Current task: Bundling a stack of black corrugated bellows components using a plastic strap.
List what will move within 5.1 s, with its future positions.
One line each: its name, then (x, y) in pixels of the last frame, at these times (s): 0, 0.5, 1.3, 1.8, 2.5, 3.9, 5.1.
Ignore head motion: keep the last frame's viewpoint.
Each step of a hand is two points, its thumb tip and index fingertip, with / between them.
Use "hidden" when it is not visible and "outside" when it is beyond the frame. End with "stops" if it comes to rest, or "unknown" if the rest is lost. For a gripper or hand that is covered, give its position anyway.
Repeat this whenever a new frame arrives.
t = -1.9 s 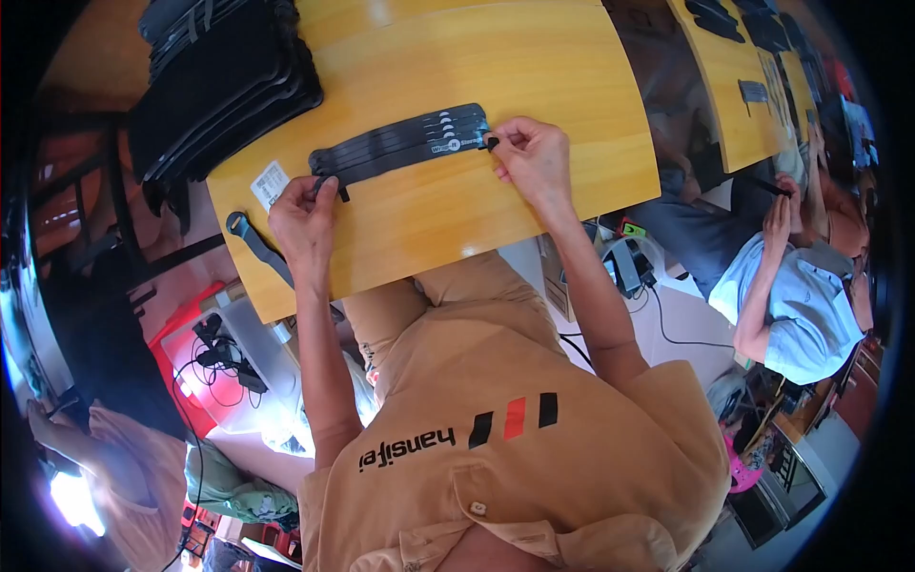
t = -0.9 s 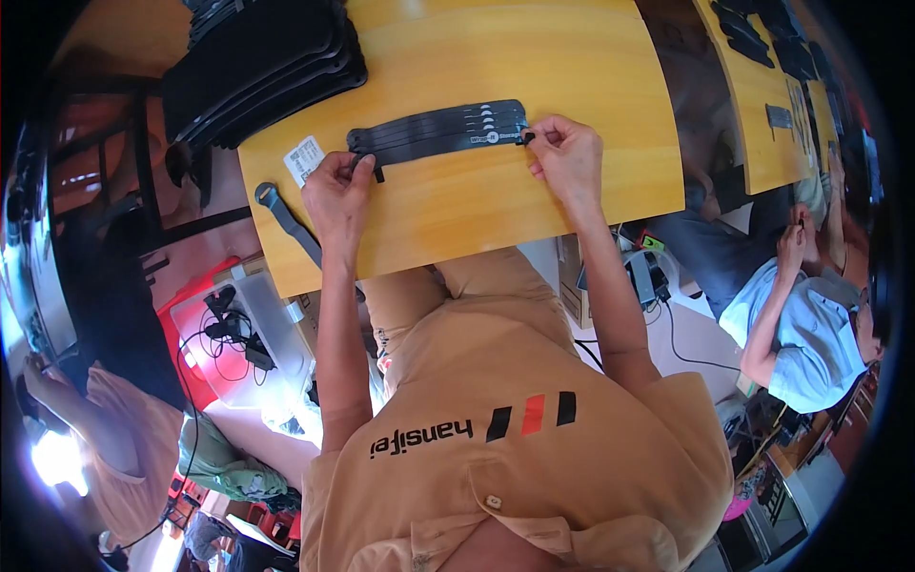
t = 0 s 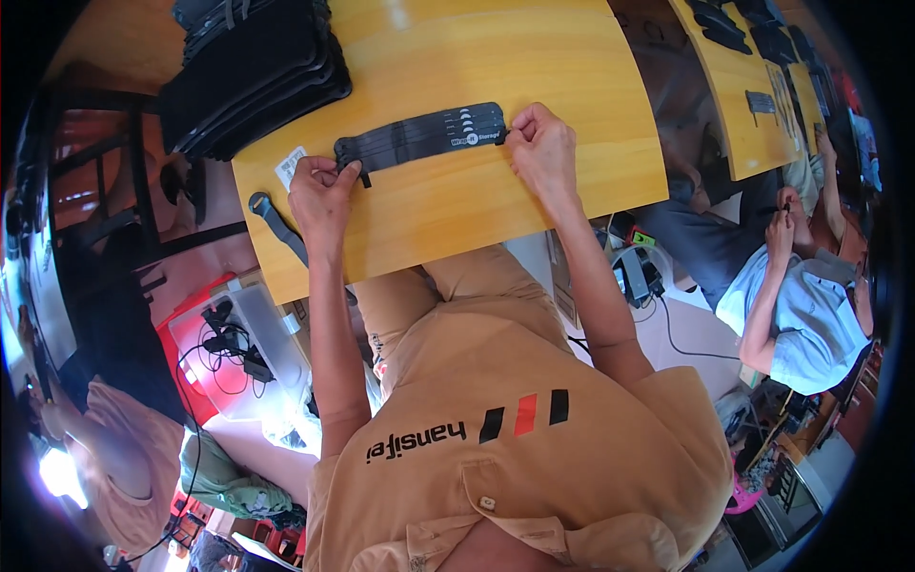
bunch of black hook-and-loop straps: (287, 236) (287, 236) (287, 236) (299, 246) (327, 267) (330, 271) (343, 308)
left hand: (352, 163)/(334, 169) (382, 159)/(350, 125) (418, 165)/(373, 117) (301, 243)/(274, 220) (333, 295)/(354, 282) (391, 296)/(388, 281) (356, 355)/(379, 371)
right hand: (518, 127)/(519, 129) (464, 147)/(467, 117) (473, 154)/(488, 101) (449, 199)/(447, 153) (377, 305)/(343, 297) (418, 304)/(413, 301) (384, 355)/(395, 361)

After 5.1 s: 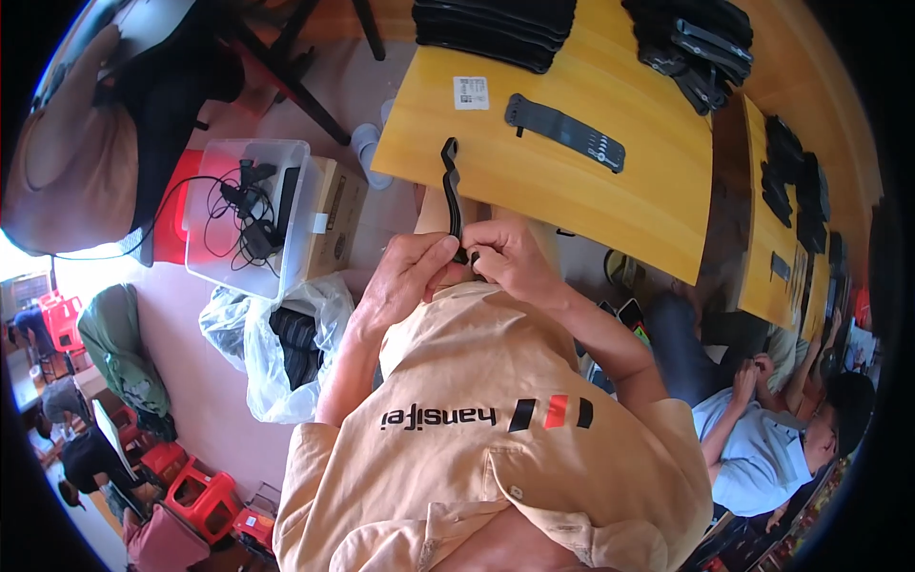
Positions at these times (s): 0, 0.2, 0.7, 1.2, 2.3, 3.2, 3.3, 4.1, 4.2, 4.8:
bunch of black hook-and-loop straps: (452, 200) (427, 214) (423, 187) (429, 185) (422, 178) (418, 173) stops
left hand: (452, 235)/(447, 272) (436, 241)/(433, 286) (423, 227)/(425, 271) (427, 220)/(429, 264) (453, 225)/(439, 243) (439, 232)/(443, 241) (439, 231)/(443, 240) (436, 232)/(444, 238) (435, 234)/(443, 239) (425, 231)/(431, 236)
right hand: (471, 254)/(476, 265) (466, 253)/(463, 271) (459, 239)/(458, 246) (474, 239)/(462, 231) (467, 230)/(467, 221) (455, 237)/(458, 231) (454, 236)/(457, 230) (455, 231)/(455, 222) (453, 233)/(454, 222) (445, 236)/(442, 226)

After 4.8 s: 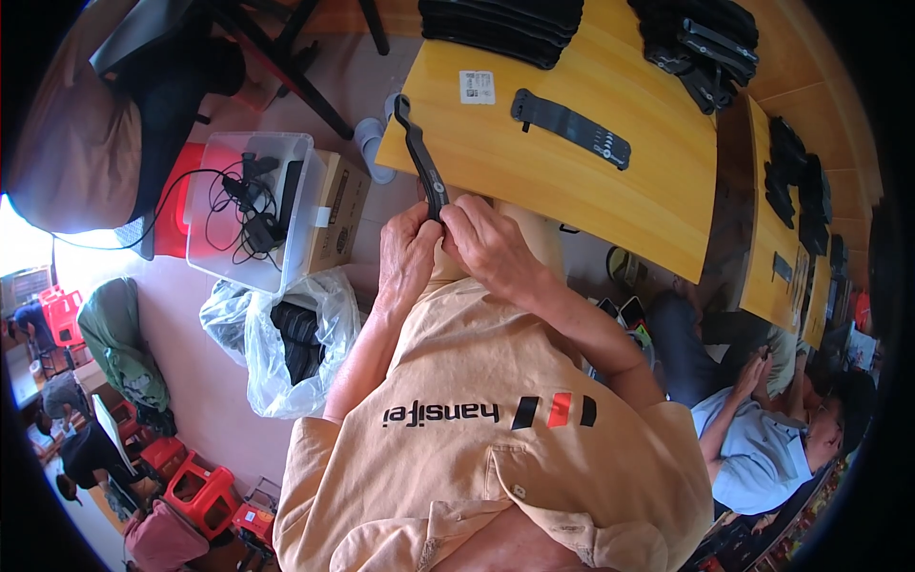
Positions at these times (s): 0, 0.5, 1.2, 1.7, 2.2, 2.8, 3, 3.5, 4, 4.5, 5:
bunch of black hook-and-loop straps: (423, 162) (430, 166) (422, 181) (445, 225) (327, 245) (325, 132) (405, 121) (442, 113) stops
black strap with white logo: hidden hidden hidden hidden (535, 220) (579, 244) (574, 238) (579, 252) (564, 241) (560, 194) (559, 156)
left hand: (432, 224)/(437, 229) (442, 216)/(449, 229) (438, 211)/(434, 246) (451, 260)/(436, 304) (230, 248)/(230, 269) (278, 184)/(288, 208) (386, 163)/(403, 179) (411, 175)/(431, 205) (520, 196)/(519, 186) (510, 175)/(504, 185) (506, 128)/(507, 129)
right hand: (452, 230)/(450, 220) (457, 213)/(455, 212) (456, 228)/(457, 222) (468, 271)/(481, 286) (639, 196)/(627, 221) (610, 252)/(607, 261) (611, 249)/(606, 247) (629, 260)/(626, 251) (599, 250)/(594, 235) (621, 212)/(621, 204) (617, 192)/(617, 177)

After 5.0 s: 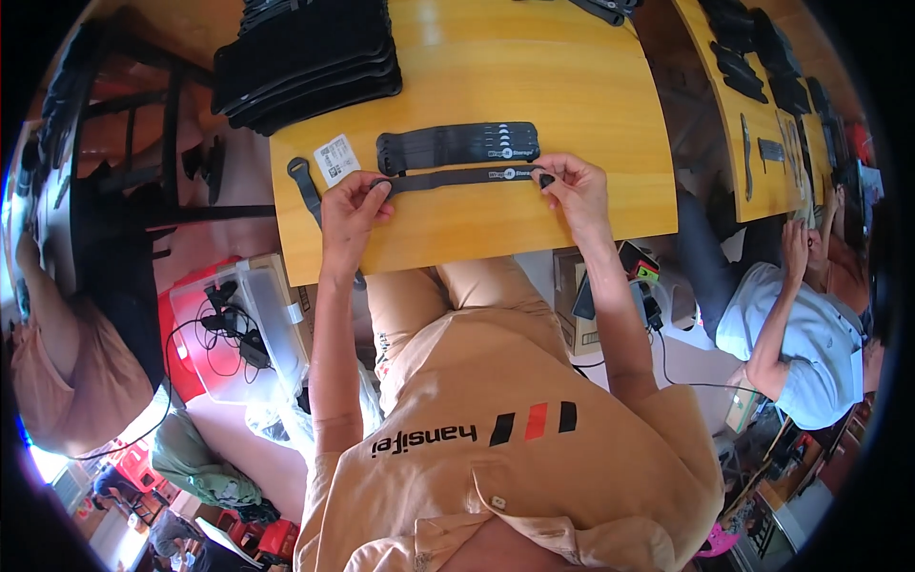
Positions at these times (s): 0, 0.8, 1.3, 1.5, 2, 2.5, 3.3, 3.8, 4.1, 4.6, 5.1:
black strap with white logo: (457, 176) (457, 167) (455, 166) (457, 165) (457, 165) (458, 165) (456, 163) stops
left hand: (385, 185)/(388, 181) (387, 171)/(382, 171) (388, 170)/(383, 172) (389, 170)/(384, 172) (385, 170)/(381, 173) (386, 169)/(381, 172) (384, 166)/(373, 170) (364, 160)/(351, 155) (471, 174)/(441, 125) (471, 186)/(435, 126) (437, 284)/(443, 243)
right hand: (542, 179)/(535, 163) (539, 168)/(540, 156) (540, 163)/(546, 155) (540, 162)/(546, 155) (539, 161)/(544, 157) (538, 161)/(544, 158) (538, 158)/(540, 154) (552, 156)/(547, 147) (502, 169)/(505, 136) (481, 189)/(487, 136) (472, 199)/(467, 164)

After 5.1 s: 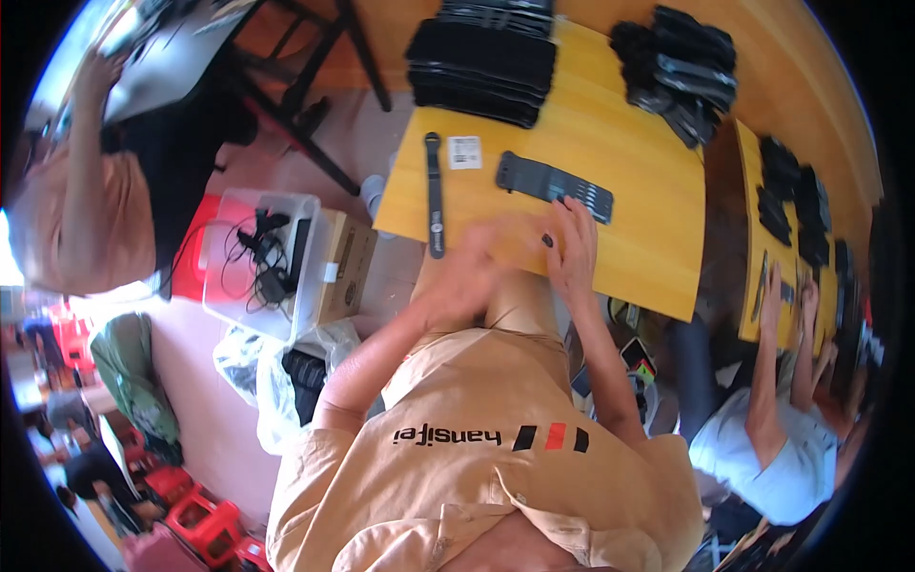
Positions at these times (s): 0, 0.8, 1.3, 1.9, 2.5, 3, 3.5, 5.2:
bunch of black hook-and-loop straps: (435, 193) (433, 195) (447, 188) (437, 224) (443, 237) (439, 229) (442, 219) (424, 228)
left hand: (536, 255)/(544, 235) (600, 508)/outside (410, 253)/(430, 253) (428, 257)/(440, 255) (458, 262)/(471, 249) (470, 278)/(477, 261) (472, 271)/(478, 267) (466, 263)/(466, 284)
right hand: (553, 232)/(562, 203) (460, 263)/(446, 234) (455, 245)/(447, 224) (443, 281)/(444, 242) (489, 279)/(482, 255) (497, 282)/(491, 266) (490, 280)/(491, 271) (481, 267)/(476, 264)

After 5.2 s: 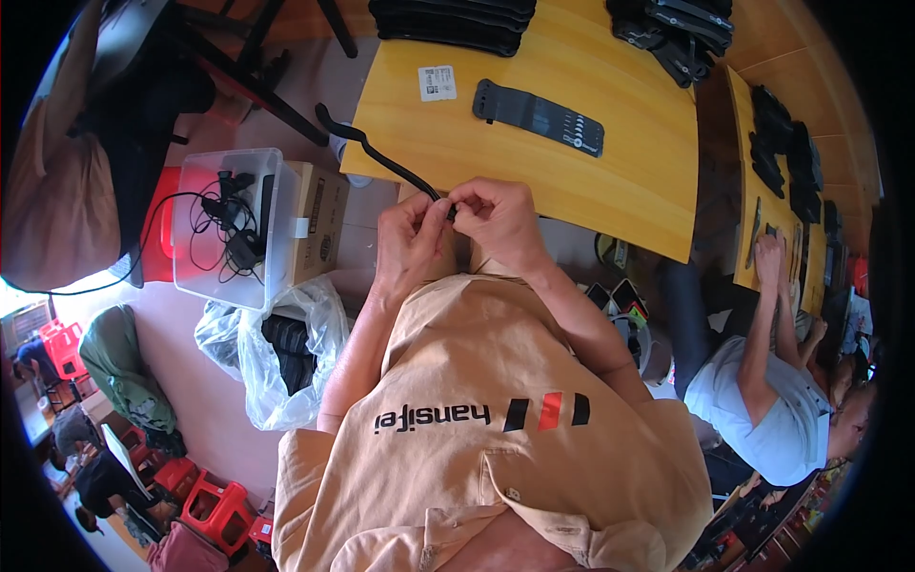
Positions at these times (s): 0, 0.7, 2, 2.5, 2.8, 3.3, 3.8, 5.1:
bunch of black hook-and-loop straps: (392, 166) (423, 160) (465, 178) (390, 244) (260, 218) (402, 130) (402, 121) (402, 121)
black strap with white logo: hidden hidden hidden (524, 205) (619, 210) (582, 203) (564, 252) (535, 156)
left hand: (442, 200)/(444, 225) (458, 227)/(450, 255) (459, 213)/(454, 250) (325, 251)/(300, 278) (203, 259)/(202, 288) (390, 172)/(410, 193) (496, 208)/(491, 210) (471, 134)/(469, 139)
right hand: (460, 204)/(454, 201) (461, 250)/(468, 247) (463, 229)/(467, 239) (598, 182)/(583, 189) (663, 203)/(663, 218) (624, 235)/(612, 226) (579, 258)/(565, 250) (597, 180)/(592, 175)

